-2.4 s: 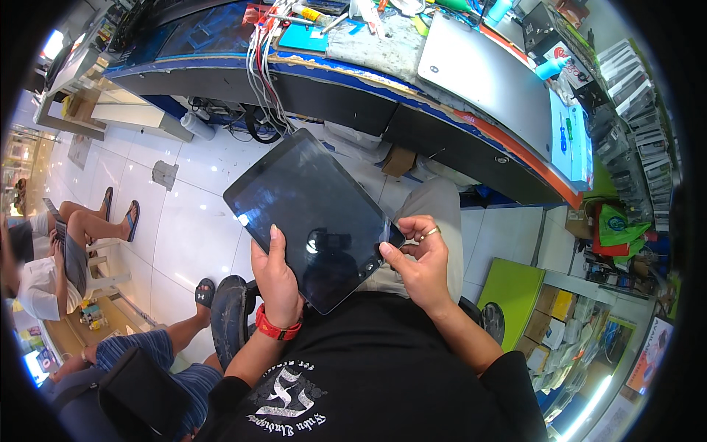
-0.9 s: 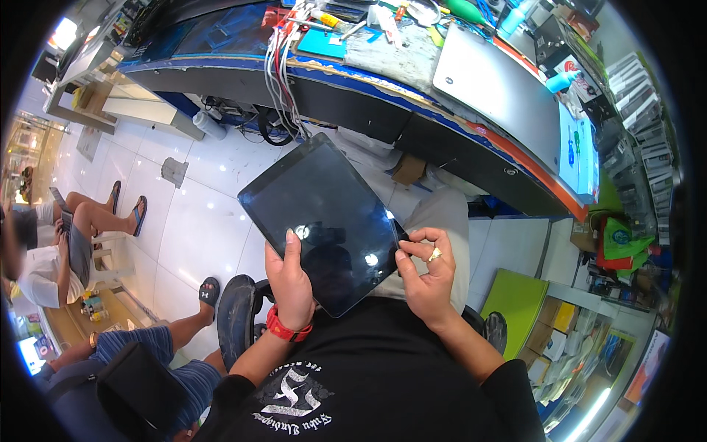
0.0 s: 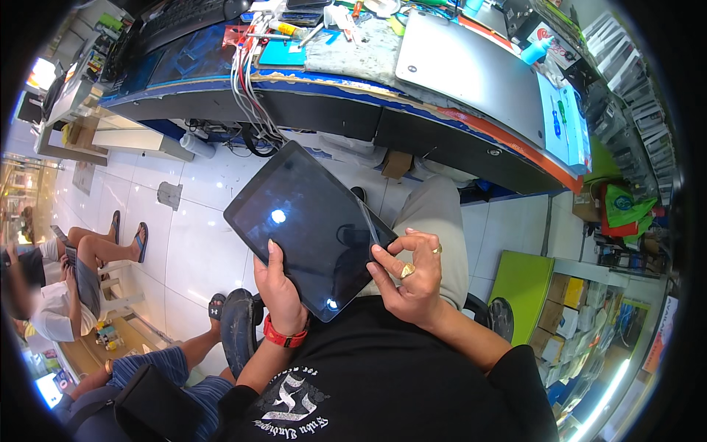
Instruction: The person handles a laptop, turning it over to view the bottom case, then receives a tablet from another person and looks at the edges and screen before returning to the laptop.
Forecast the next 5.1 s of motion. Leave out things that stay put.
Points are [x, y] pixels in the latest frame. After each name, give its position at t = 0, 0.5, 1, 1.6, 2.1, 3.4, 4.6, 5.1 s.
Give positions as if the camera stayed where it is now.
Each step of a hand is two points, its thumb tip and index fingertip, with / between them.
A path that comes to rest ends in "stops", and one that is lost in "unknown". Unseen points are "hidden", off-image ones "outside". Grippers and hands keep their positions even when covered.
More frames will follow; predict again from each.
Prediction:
black tablet: [310, 229] [308, 230] [318, 237] [312, 234] [311, 238] [320, 243] [313, 237] [317, 236]
right hand: [374, 266]/[374, 251] [386, 262]/[374, 247] [387, 254]/[382, 241] [376, 252]/[390, 237] [373, 254]/[384, 242] [377, 248]/[399, 217] [401, 234]/[384, 228] [377, 252]/[387, 225]

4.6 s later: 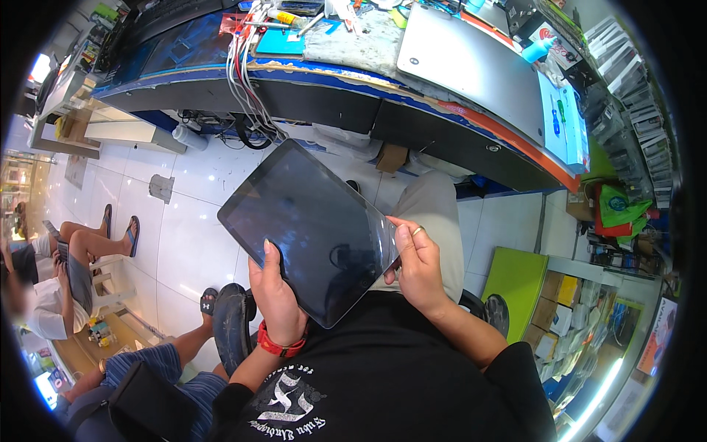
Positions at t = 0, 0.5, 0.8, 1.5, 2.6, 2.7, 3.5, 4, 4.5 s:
black tablet: [308, 231] [312, 230] [312, 229] [296, 224] [299, 223] [293, 222] [262, 210] [260, 208] [335, 167]
left hand: [266, 243]/[275, 224] [268, 245]/[276, 225] [266, 245]/[274, 224] [267, 250]/[264, 224] [258, 241]/[263, 221] [251, 239]/[256, 220] [216, 232]/[226, 212] [215, 234]/[221, 210] [273, 171]/[291, 161]
right hand: [399, 228]/[381, 222] [375, 246]/[385, 219] [378, 246]/[386, 217] [390, 245]/[387, 232] [394, 245]/[386, 219] [403, 236]/[386, 214] [379, 213]/[373, 184] [377, 211]/[369, 187] [412, 227]/[407, 188]

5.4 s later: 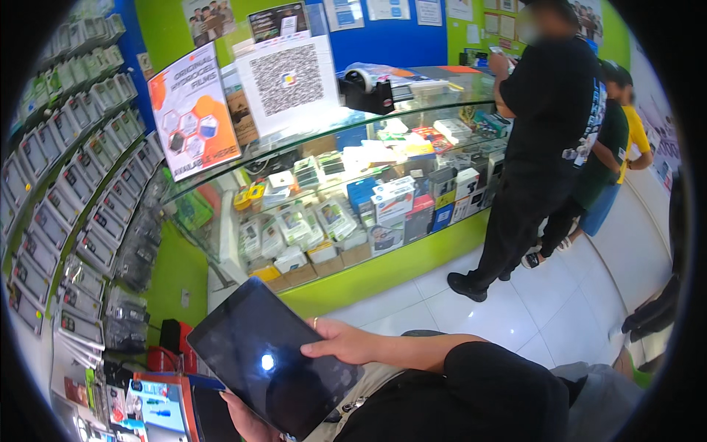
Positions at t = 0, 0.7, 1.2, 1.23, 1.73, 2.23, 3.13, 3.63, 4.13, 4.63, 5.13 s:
black tablet: [273, 358] [445, 75] [441, 77] [446, 79] [456, 79] [453, 80] hidden hidden hidden hidden hidden
left hand: [221, 391]/[238, 365] [284, 375]/[281, 373] [304, 413]/[297, 412] [306, 413]/[300, 412] [309, 412]/[303, 412] [310, 410]/[299, 407] [280, 435]/[281, 433] unknown
right hand: [303, 348]/[288, 331] [471, 78]/[466, 80] [465, 79]/[462, 79] [467, 80]/[464, 80] [469, 79]/[468, 79] [473, 79]/[473, 75] [292, 214]/[288, 205] [221, 437]/[216, 433] outside outside outside/[153, 441]

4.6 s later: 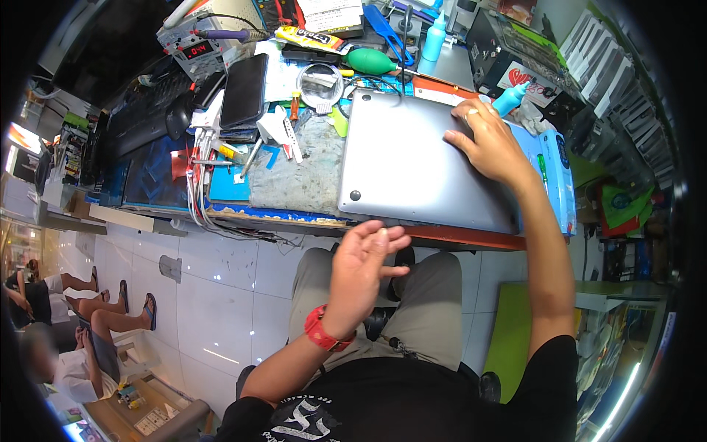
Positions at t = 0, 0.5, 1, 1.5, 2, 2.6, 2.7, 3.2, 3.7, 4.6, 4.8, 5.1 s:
silver laptop: [429, 160] [417, 162] [453, 177] [383, 287] [389, 323] [388, 332] stops
left hand: [380, 230]/[381, 222] [400, 206]/[412, 217] [403, 206]/[417, 222] [369, 263]/[345, 237] [408, 299]/[409, 283] [415, 312]/[407, 291] [401, 310]/[395, 289] [370, 311]/[364, 293] [369, 303]/[356, 294] [393, 308]/[382, 290] [393, 310]/[382, 291] [380, 311]/[371, 295]
right hand: [450, 135]/[459, 116] [433, 112]/[446, 98] [466, 113]/[475, 118] [456, 277]/[435, 259] [401, 336]/[380, 343] outside outside [431, 311]/[447, 296] [448, 295]/[452, 295] [405, 320]/[421, 292] [407, 325]/[423, 299] [441, 313]/[447, 306]

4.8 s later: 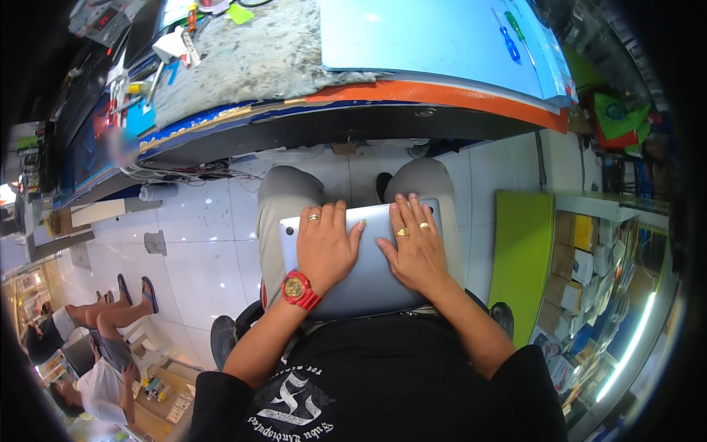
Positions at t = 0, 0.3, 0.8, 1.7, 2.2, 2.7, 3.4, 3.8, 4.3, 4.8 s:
silver laptop: [362, 260] [363, 256] [363, 256] [368, 263] [376, 278] [378, 282] [361, 256] [378, 76] [357, 25] [356, 27]
left hand: [360, 224]/[342, 203] [342, 227]/[327, 209] [291, 223]/[284, 218] [361, 227]/[339, 238] [366, 256]/[338, 272] [368, 259]/[346, 269] [298, 256]/[295, 246] [254, 75]/[260, 90] [289, 8]/[258, 43] [288, 4]/[257, 41]
right hand: [382, 241]/[396, 206] [422, 222]/[428, 212] [430, 201]/[434, 200] [443, 217]/[434, 212] [451, 241]/[444, 234] [453, 243]/[449, 234] [430, 243]/[432, 227] [487, 39]/[490, 30] outside/[465, 12] outside/[458, 12]

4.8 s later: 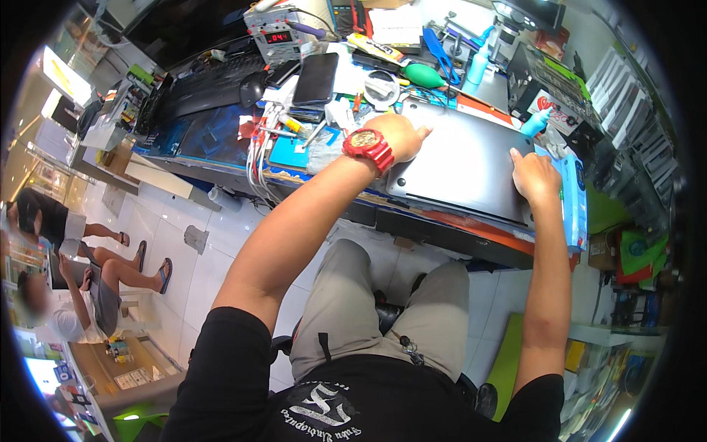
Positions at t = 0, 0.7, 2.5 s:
black smartphone: [316, 78] [316, 70] [261, 184]
left hand: [430, 130]/[396, 142] [343, 89]/[296, 77] [272, 211]/[253, 181]
right hand: [514, 152]/[530, 168] [463, 306]/[467, 304] [441, 318]/[454, 318]

